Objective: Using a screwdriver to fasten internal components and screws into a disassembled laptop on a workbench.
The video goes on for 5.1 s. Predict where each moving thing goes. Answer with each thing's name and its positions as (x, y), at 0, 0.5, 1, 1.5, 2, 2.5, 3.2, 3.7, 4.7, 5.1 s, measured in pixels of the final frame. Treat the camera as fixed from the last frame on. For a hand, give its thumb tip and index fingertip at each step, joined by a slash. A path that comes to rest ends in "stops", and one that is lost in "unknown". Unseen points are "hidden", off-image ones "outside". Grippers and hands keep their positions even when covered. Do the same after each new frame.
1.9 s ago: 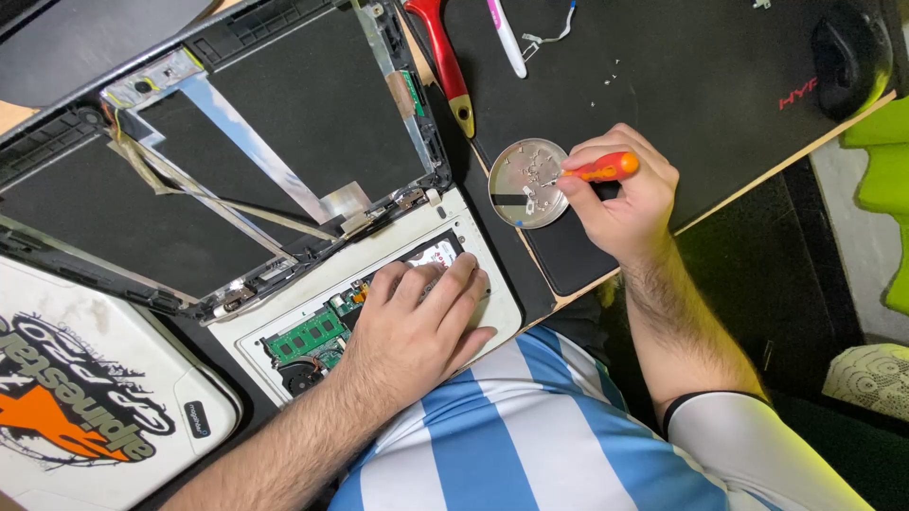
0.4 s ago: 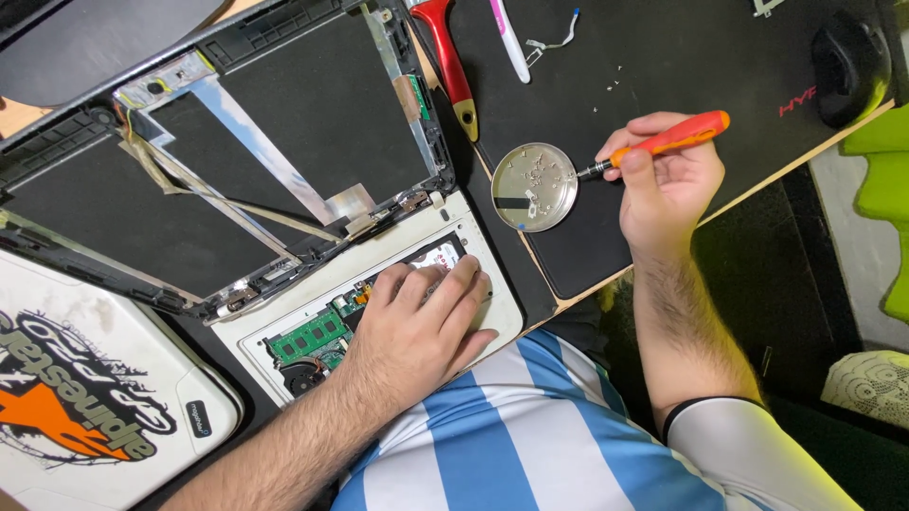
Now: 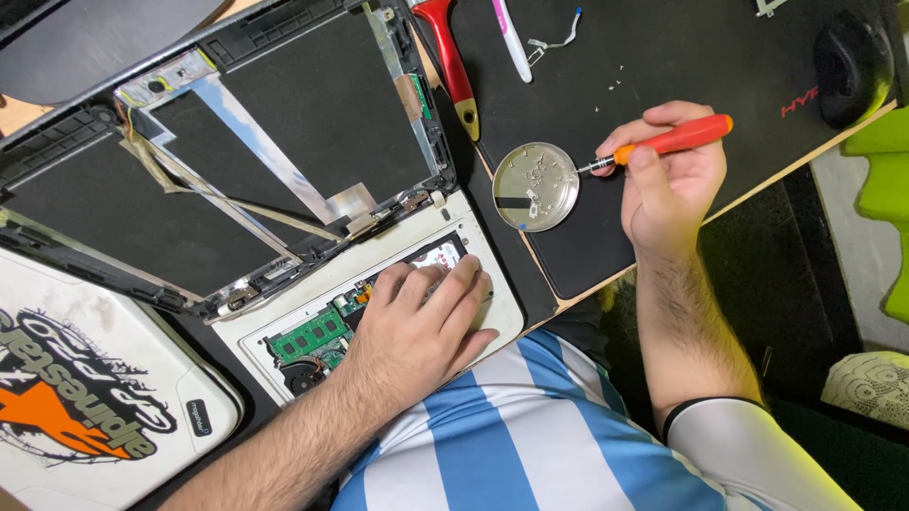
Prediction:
red and orange screwdriver: (656, 146) (656, 151) (654, 154) (657, 157) (657, 164) (553, 275) (544, 285) (549, 279) (547, 273) (543, 283)
left hand: (499, 326)/(481, 281) (499, 328)/(482, 281) (496, 319)/(480, 285) (490, 310)/(479, 286) (490, 309)/(476, 287) (462, 290)/(461, 285) (469, 292)/(457, 295) (472, 294)/(459, 289) (489, 311)/(477, 289) (492, 312)/(477, 290)
right hand: (636, 140)/(655, 115) (634, 153)/(664, 122) (624, 157)/(676, 127) (624, 164)/(680, 139) (628, 164)/(681, 148) (523, 287)/(562, 268) (518, 300)/(554, 279) (523, 291)/(559, 271) (515, 279)/(552, 260) (506, 282)/(540, 270)

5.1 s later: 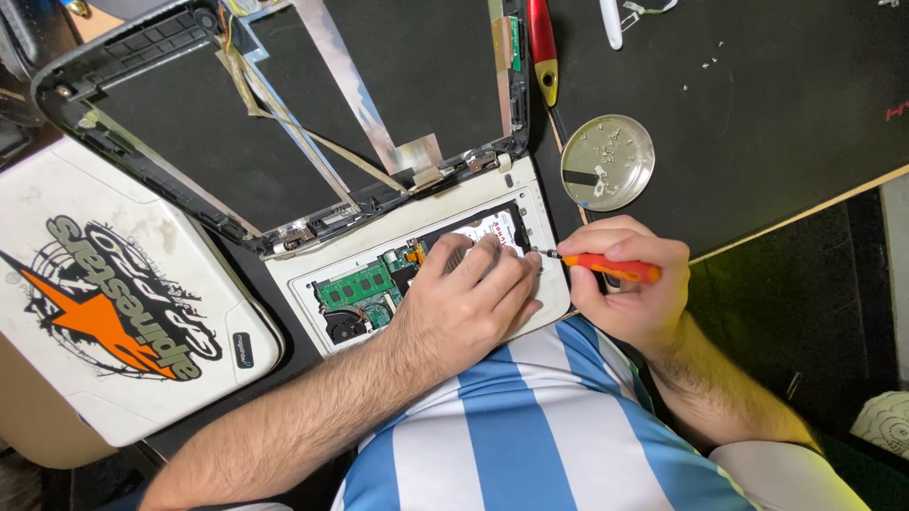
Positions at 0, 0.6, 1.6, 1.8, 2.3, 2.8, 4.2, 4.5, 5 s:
red and orange screwdriver: (605, 264) (551, 271) (566, 261) (568, 273) (561, 276) (568, 272) (569, 277) (563, 275) (723, 160)
right hand: (564, 260)/(606, 250) (541, 273)/(534, 281) (548, 258)/(569, 266) (541, 262)/(570, 281) (542, 272)/(557, 289) (544, 261)/(564, 280) (555, 266)/(572, 281) (543, 268)/(546, 279) (690, 155)/(784, 159)

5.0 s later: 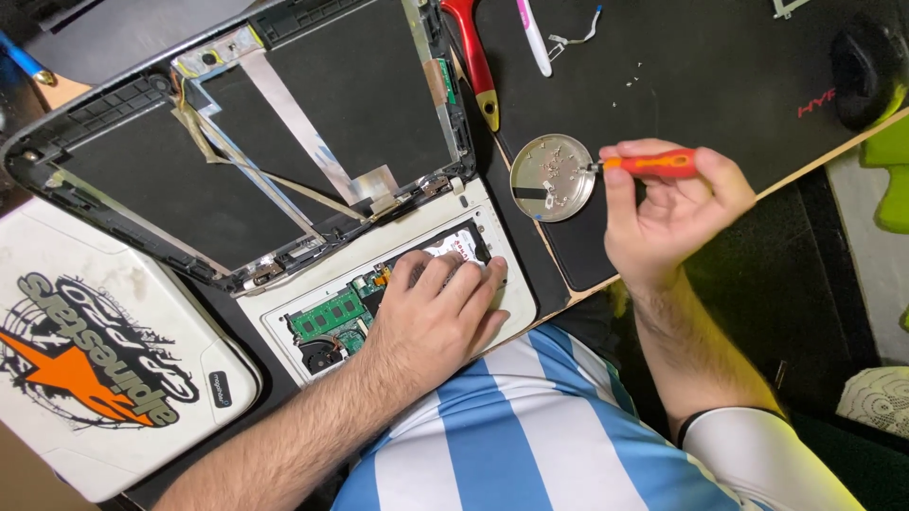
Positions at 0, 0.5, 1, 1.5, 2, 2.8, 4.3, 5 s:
red and orange screwdriver: (646, 165) (614, 166) (608, 167) (647, 149) (601, 191) (548, 231) (554, 233) (535, 219)
left hand: (507, 305)/(499, 263) (505, 299)/(490, 279) (505, 300)/(488, 281) (507, 304)/(495, 271) (484, 285)/(478, 268) (479, 282)/(473, 276) (485, 281)/(470, 273) (505, 297)/(481, 250)
right hand: (620, 162)/(694, 160) (583, 167)/(656, 151) (578, 168)/(647, 152) (619, 148)/(701, 126) (579, 199)/(654, 150) (517, 246)/(589, 198) (530, 236)/(602, 215) (514, 226)/(577, 200)

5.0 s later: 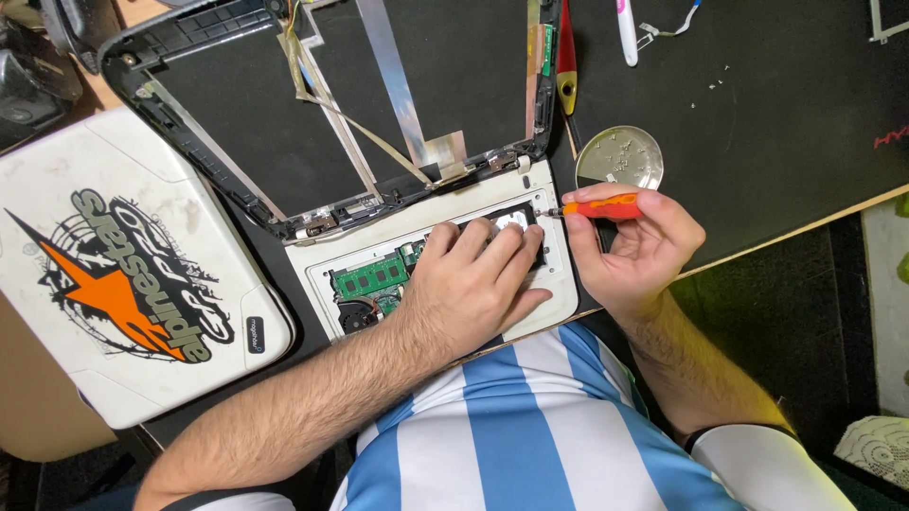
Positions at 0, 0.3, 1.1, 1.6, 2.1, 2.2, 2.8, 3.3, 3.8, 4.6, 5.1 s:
red and orange screwdriver: (596, 209) (588, 214) (568, 216) (557, 212) (571, 212) (563, 210) stops
left hand: (554, 284)/(534, 233) (559, 295)/(539, 224) (557, 302)/(536, 222) (558, 302)/(539, 223) (557, 296)/(537, 222) (556, 296)/(538, 221) (556, 297)/(537, 223) (558, 300)/(539, 221) (557, 295)/(537, 225) stops
right hand: (571, 213)/(648, 194) (562, 213)/(626, 202) (547, 212)/(572, 213) (540, 213)/(560, 207) (550, 212)/(584, 209) (543, 212)/(571, 207) (535, 222)/(568, 213) (545, 212)/(570, 208) (539, 216)/(562, 215) (540, 216)/(577, 216) (542, 214)/(570, 215)

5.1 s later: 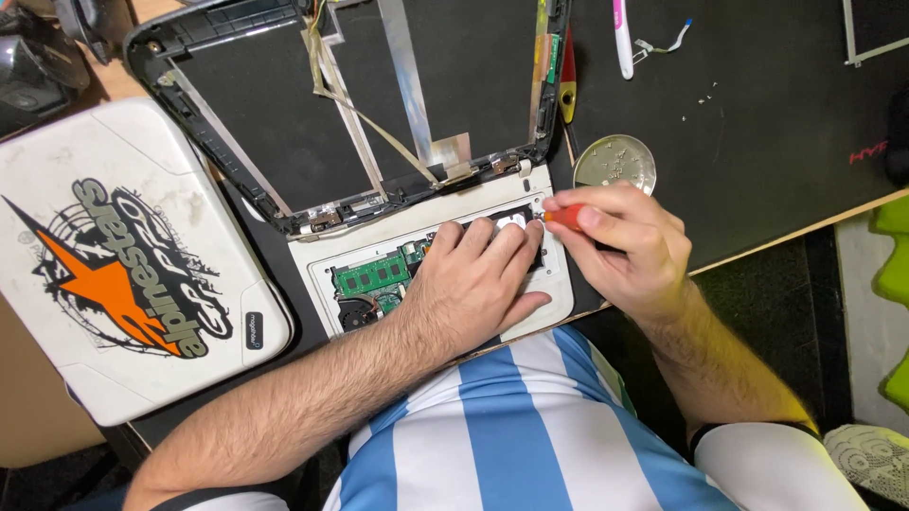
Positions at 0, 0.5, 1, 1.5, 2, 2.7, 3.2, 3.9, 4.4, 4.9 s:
red and orange screwdriver: (565, 216) (567, 220) (566, 213) (720, 206) (702, 173) (675, 172) (708, 169) (649, 227) (627, 253) (611, 263)
left hand: (550, 294)/(535, 229) (550, 295)/(536, 229) (550, 294)/(537, 226) (546, 301)/(538, 218) (548, 298)/(533, 219) (548, 298)/(532, 220) (548, 299)/(534, 220) (553, 278)/(531, 247) (538, 260)/(529, 258) (537, 262)/(525, 260)
right hand: (544, 215)/(572, 215) (544, 216)/(582, 217) (543, 210)/(579, 208) (697, 201)/(794, 198) (677, 171)/(760, 162) (653, 174)/(717, 163) (699, 163)/(762, 143) (621, 231)/(693, 198) (594, 263)/(677, 233) (580, 267)/(682, 245)

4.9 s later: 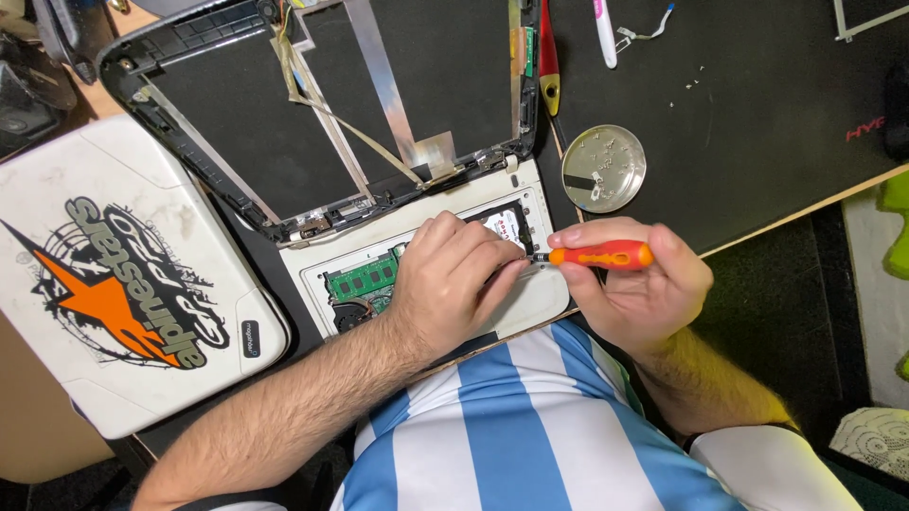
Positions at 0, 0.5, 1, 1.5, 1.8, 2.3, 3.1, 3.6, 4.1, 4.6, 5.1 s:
red and orange screwdriver: (596, 255) (589, 253) (521, 227) (451, 232) (442, 234) (430, 247) (414, 241) (407, 250) (419, 245) stops
left hand: (525, 258)/(514, 256) (528, 264)/(516, 254) (494, 321)/(487, 299) (477, 325)/(451, 275) (475, 319)/(446, 276) stops
right hand: (568, 261)/(664, 233) (559, 265)/(640, 249) (502, 244)/(578, 212) (443, 242)/(480, 217) (435, 244)/(464, 225) (425, 252)/(424, 249) (409, 240)/(411, 239) (399, 253)/(393, 259) (412, 243)/(423, 242) (407, 253)/(414, 252) (411, 245)/(421, 244)

